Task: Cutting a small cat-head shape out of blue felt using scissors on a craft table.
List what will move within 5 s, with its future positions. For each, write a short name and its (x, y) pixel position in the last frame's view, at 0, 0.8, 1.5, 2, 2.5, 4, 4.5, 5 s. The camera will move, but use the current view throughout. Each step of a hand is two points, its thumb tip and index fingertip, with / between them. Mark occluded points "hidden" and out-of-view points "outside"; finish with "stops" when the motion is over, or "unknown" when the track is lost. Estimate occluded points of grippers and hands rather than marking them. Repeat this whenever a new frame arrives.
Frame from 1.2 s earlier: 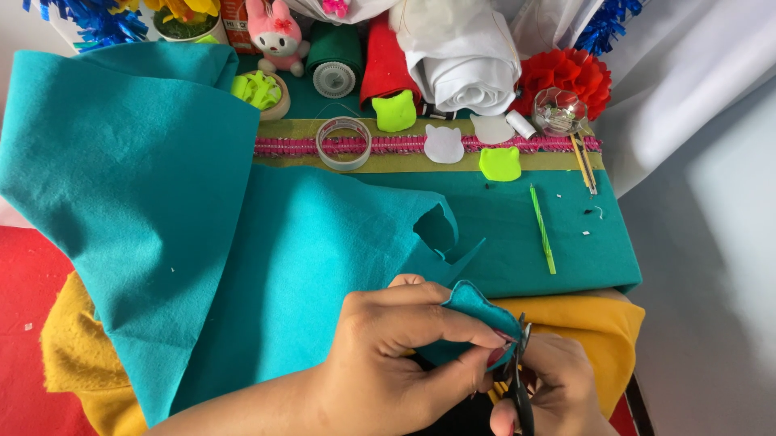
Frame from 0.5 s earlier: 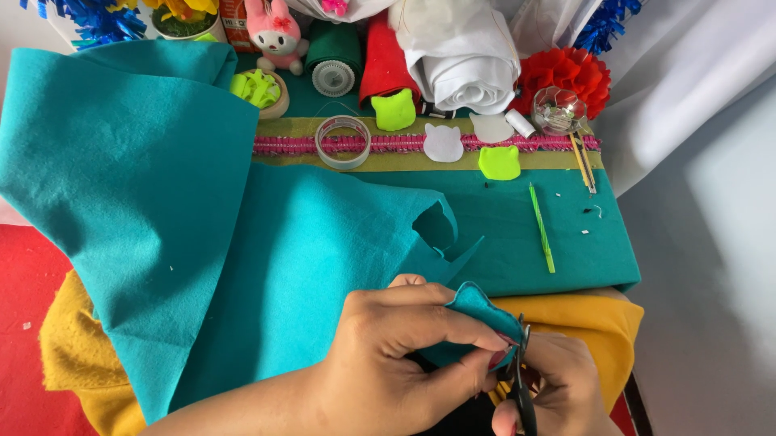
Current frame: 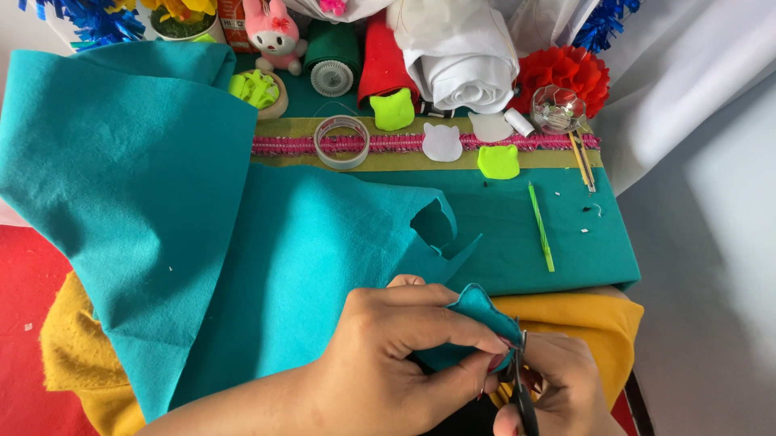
left hand: (502, 352)/(502, 345) (497, 353)/(504, 344) (500, 359)/(511, 340) (496, 360)/(509, 343) (497, 358)/(507, 341) (502, 349)/(523, 335) (506, 350)/(525, 332) (505, 354)/(530, 335)
right hand: (502, 414)/(483, 381) (500, 412)/(488, 388) (506, 410)/(490, 386) (506, 408)/(489, 388) (498, 407)/(485, 386) (528, 404)/(494, 390) (515, 404)/(487, 382) (520, 403)/(491, 386)

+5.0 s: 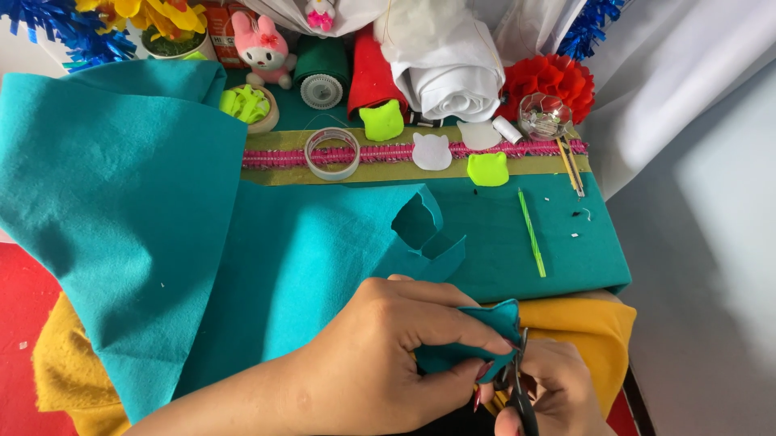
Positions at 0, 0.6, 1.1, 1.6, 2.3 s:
left hand: (490, 364)/(512, 344) (478, 367)/(511, 350) (493, 366)/(473, 265) (491, 345)/(489, 331) (499, 347)/(506, 328)
right hand: (506, 412)/(482, 394) (503, 415)/(484, 395) (505, 412)/(491, 385) (512, 412)/(487, 385) (515, 416)/(507, 391)

